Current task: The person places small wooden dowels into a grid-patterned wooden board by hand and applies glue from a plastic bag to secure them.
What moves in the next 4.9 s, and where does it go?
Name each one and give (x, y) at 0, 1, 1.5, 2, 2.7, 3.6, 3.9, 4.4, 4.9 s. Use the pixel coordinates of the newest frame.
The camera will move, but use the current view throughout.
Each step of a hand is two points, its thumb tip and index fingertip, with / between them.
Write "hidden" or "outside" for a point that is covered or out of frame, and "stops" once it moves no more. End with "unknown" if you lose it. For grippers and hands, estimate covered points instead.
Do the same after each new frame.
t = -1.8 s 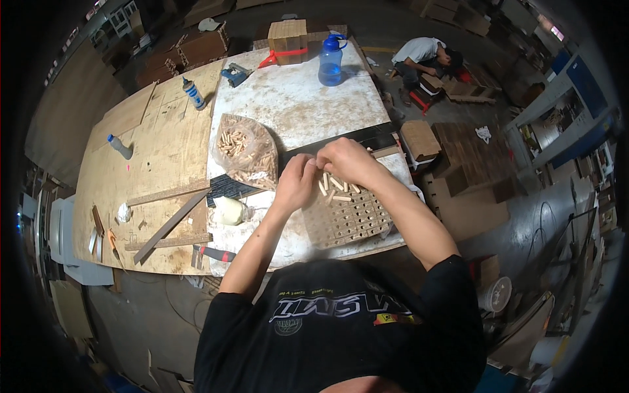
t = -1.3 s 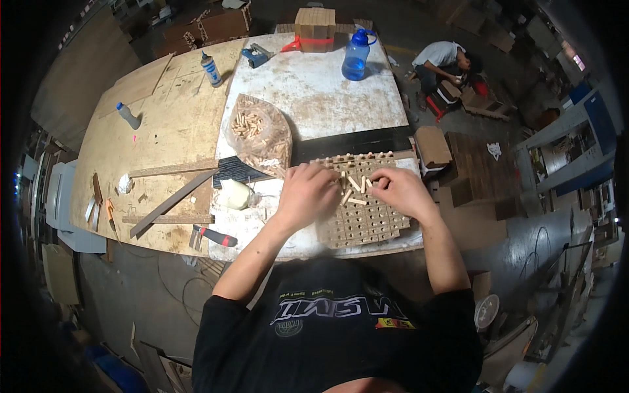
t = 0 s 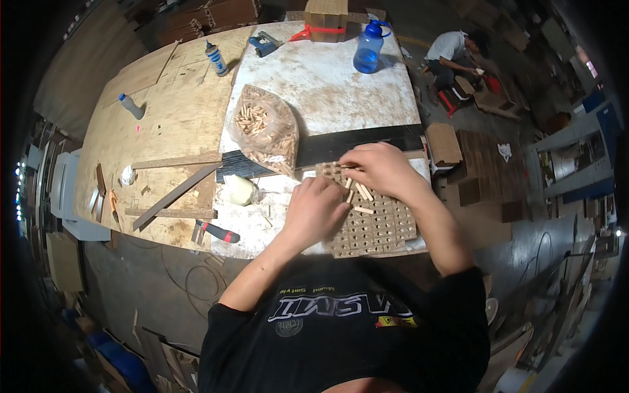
small wooden dowel: hidden hidden hidden (337, 192) (337, 192) (349, 194) (350, 189) (369, 183) (406, 165)
small wooden dowel: hidden (358, 192) (358, 192) (353, 194) (399, 161) (382, 163) (375, 164) hidden hidden
left hand: (344, 205)/(342, 193) (337, 194)/(344, 186) (339, 199)/(343, 189) (333, 194)/(328, 189) (334, 196)/(330, 190) (348, 197)/(347, 192) (350, 194)/(348, 188) (361, 188)/(361, 183) (351, 188)/(351, 179)
right hand: (352, 173)/(351, 167) (376, 162)/(381, 159) (373, 169)/(375, 162) (357, 195)/(358, 185) (396, 165)/(394, 156) (387, 166)/(391, 163) (383, 165)/(387, 161) (383, 175)/(383, 167) (411, 162)/(410, 158)

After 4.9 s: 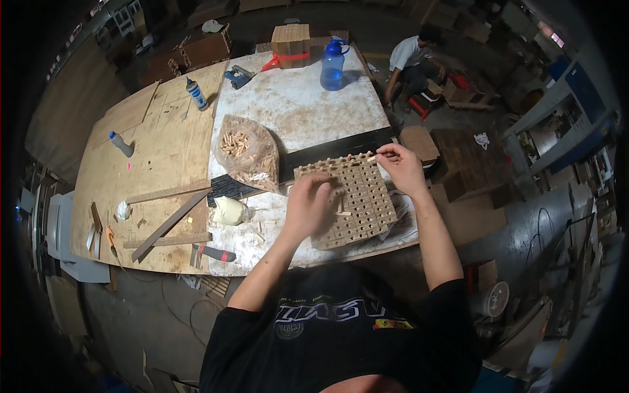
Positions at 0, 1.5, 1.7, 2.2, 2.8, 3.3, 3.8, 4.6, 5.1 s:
small wooden dowel: (343, 213) (343, 213) (342, 213) (377, 163) (368, 159) hidden hidden hidden hidden
small wooden dowel: (341, 206) (341, 206) (341, 206) (341, 206) (341, 206) (342, 196) (316, 173) hidden hidden
small wooden dowel: hidden (311, 209) (314, 207) (313, 201) (311, 193) (300, 183) hidden hidden hidden
left hand: (326, 186)/(325, 178) (266, 210)/(269, 208) (311, 214)/(309, 207) (319, 209)/(317, 202) (305, 199)/(302, 197) (298, 186)/(295, 182) (307, 183)/(300, 182) (307, 183)/(297, 188) (242, 144)/(239, 145)
right hand: (377, 155)/(376, 151) (352, 215)/(348, 203) (343, 219)/(337, 205) (380, 158)/(379, 156) (373, 159)/(374, 155) (349, 202)/(343, 193) (328, 173)/(328, 167) (312, 179)/(309, 172) (352, 200)/(354, 190)

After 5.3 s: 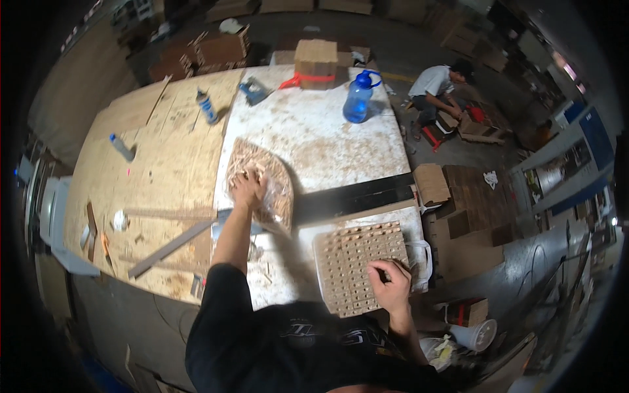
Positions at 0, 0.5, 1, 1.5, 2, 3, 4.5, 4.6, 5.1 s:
left hand: (266, 177)/(250, 171) (258, 175)/(247, 173) (245, 168)/(251, 185) (342, 268)/(341, 279) (345, 278)/(341, 288) (325, 248)/(327, 259) (322, 237)/(328, 252) (324, 237)/(331, 250) (343, 232)/(351, 226)
right hand: (370, 268)/(374, 264) (358, 266)/(361, 259) (372, 262)/(374, 251) (340, 281)/(337, 266) (341, 285)/(341, 274) (346, 246)/(348, 241) (356, 239)/(358, 236) (357, 240)/(360, 237) (349, 250)/(348, 240)

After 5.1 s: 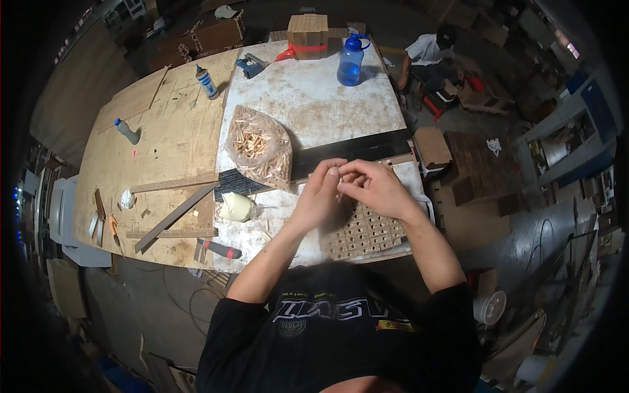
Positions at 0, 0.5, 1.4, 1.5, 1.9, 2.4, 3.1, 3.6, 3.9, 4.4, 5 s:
small wooden dowel: hidden hidden (341, 185) (341, 187) (352, 184) (370, 176) (360, 175) hidden hidden hidden hidden
left hand: (334, 166)/(344, 163) (337, 169)/(339, 178) (333, 171)/(342, 165) (336, 173)/(343, 167) (348, 177)/(349, 173) (347, 181)/(345, 183) (342, 176)/(345, 179) (344, 167)/(353, 164) (346, 169)/(355, 167) (332, 163)/(349, 162) (333, 164)/(353, 167)
right hand: (341, 184)/(340, 175) (361, 170)/(358, 167) (342, 195)/(341, 181) (341, 194)/(339, 181) (351, 192)/(350, 182) (378, 173)/(377, 167) (371, 180)/(365, 175) (377, 174)/(377, 167) (390, 173)/(390, 169) (381, 175)/(379, 168) (348, 205)/(348, 198)

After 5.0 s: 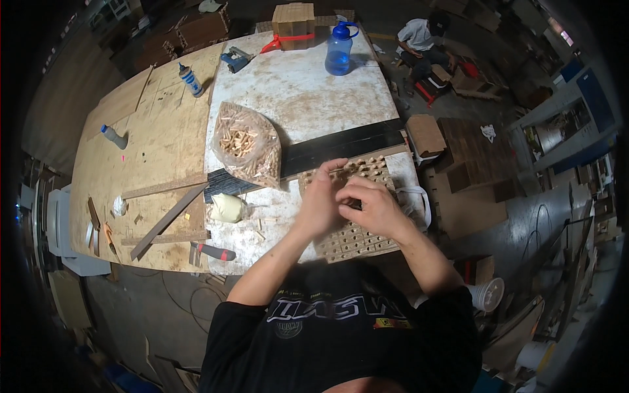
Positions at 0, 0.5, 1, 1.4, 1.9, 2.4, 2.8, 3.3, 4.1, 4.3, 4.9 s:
small wooden dowel: hidden hidden hidden hidden hidden hidden (325, 200) (311, 197) hidden hidden hidden
small wooden dowel: hidden hidden hidden hidden hidden hidden hidden hidden (330, 207) (324, 196) hidden
right hand: (341, 207)/(340, 199) (336, 214)/(338, 205) (392, 165)/(392, 160) (386, 171)/(389, 167) (383, 171)/(383, 159) (322, 234)/(320, 224) (334, 199)/(336, 195) (318, 198)/(318, 193) (324, 218)/(326, 213) (333, 197)/(333, 191) (313, 212)/(313, 194)

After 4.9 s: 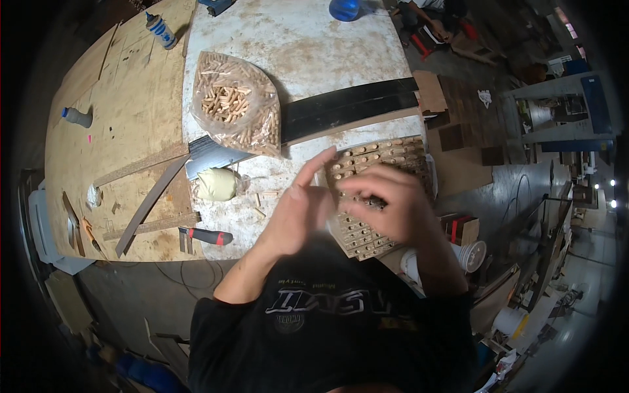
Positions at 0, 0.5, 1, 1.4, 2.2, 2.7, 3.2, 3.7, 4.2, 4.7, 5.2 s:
small wooden dowel: hidden hidden hidden hidden hidden hidden hidden (346, 203) (392, 168) (384, 168) hidden
left hand: (297, 183)/(332, 155) (325, 217)/(338, 154) (286, 171)/(322, 150) (305, 182)/(338, 146) (283, 174)/(325, 142) (288, 166)/(328, 154) (275, 160)/(324, 161) (320, 152)/(344, 173) (337, 168)/(359, 191) (320, 169)/(350, 192) (311, 179)/(334, 194)
right hand: (346, 208)/(345, 187) (340, 229)/(337, 213) (374, 180)/(373, 172) (357, 196)/(357, 181) (380, 187)/(385, 183) (382, 178)/(380, 173) (379, 190)/(384, 181) (355, 210)/(360, 198) (404, 169)/(403, 164) (386, 174)/(387, 166) (393, 184)/(394, 176)

